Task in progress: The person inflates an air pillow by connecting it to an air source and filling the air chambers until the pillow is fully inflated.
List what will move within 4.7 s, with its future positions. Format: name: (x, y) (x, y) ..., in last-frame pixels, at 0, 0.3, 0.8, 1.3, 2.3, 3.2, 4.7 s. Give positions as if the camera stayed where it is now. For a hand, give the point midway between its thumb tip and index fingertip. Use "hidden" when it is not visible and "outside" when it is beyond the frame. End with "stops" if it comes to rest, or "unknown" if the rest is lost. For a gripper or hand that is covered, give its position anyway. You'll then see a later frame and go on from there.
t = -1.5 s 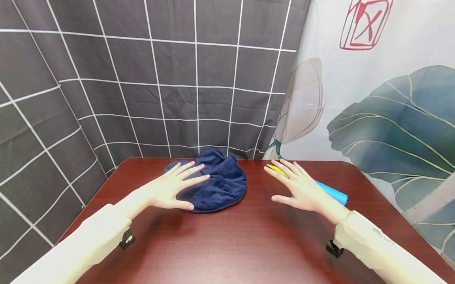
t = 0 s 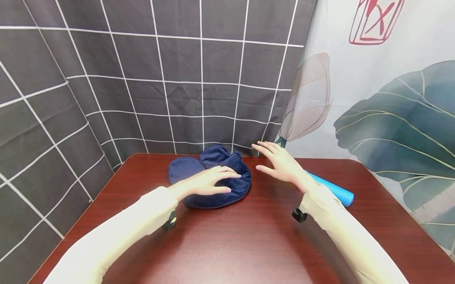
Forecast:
left hand: (238, 186) (239, 189) (233, 199) (226, 207) (226, 201) (240, 180) (239, 186)
right hand: (257, 158) (255, 157) (250, 160) (254, 163) (257, 174) (256, 177) (255, 187)

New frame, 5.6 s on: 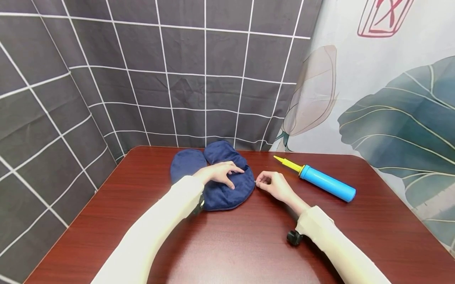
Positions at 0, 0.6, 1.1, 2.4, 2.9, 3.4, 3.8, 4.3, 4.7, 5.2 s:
navy blue U-shaped inflatable neck pillow: (217, 179) (217, 179) (216, 182) (215, 188) stops
left hand: (241, 181) (242, 181) (243, 181) (243, 176) (254, 178) (250, 185) stops
right hand: (259, 184) (259, 192) (263, 187) (262, 178) (262, 178) (262, 179) (263, 180) (263, 184) (263, 188) (261, 194)

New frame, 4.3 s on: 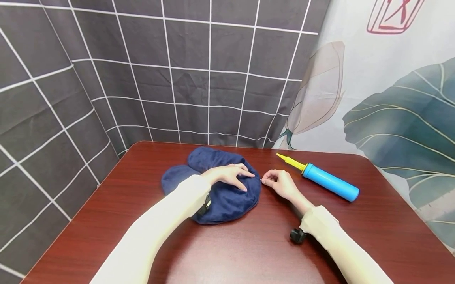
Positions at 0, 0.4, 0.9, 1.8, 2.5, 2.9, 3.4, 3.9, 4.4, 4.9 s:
right hand: (266, 182) (266, 186) (264, 192) (265, 182) (264, 180) (265, 180) (267, 183) (265, 189) (263, 194) (262, 198)

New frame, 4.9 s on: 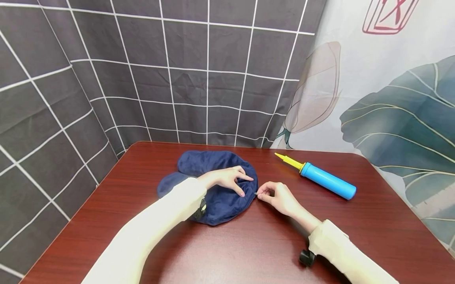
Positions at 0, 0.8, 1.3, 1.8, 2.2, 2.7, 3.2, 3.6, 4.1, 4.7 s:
left hand: (251, 188) (251, 188) (251, 189) (251, 189) (252, 188) (252, 184) (251, 178) (248, 185) (244, 196) (244, 197)
right hand: (261, 197) (257, 204) (256, 207) (254, 210) (253, 210) (255, 203) (257, 198) (257, 198) (257, 199) (255, 204)

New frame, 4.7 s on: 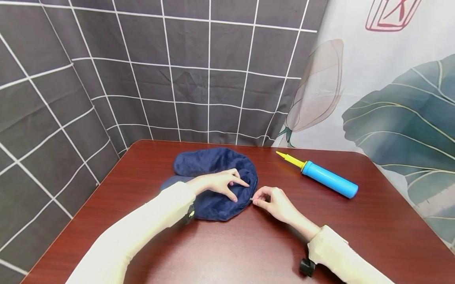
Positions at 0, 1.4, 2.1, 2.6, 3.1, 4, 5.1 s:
left hand: (245, 195) (244, 195) (245, 195) (244, 195) (244, 195) (236, 190) (236, 181)
right hand: (256, 203) (247, 208) (259, 185) (255, 177) stops

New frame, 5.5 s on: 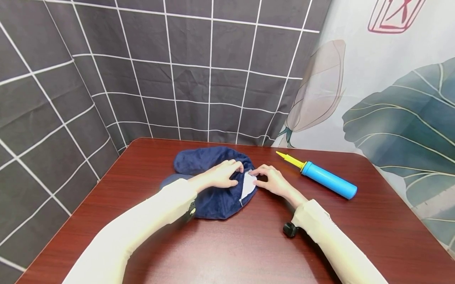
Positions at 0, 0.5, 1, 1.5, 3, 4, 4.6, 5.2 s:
left hand: (242, 178) (242, 178) (241, 177) (241, 180) (236, 186) (235, 190) stops
right hand: (254, 179) (255, 179) (255, 180) (254, 183) (247, 184) (240, 190) (242, 190) (246, 190)

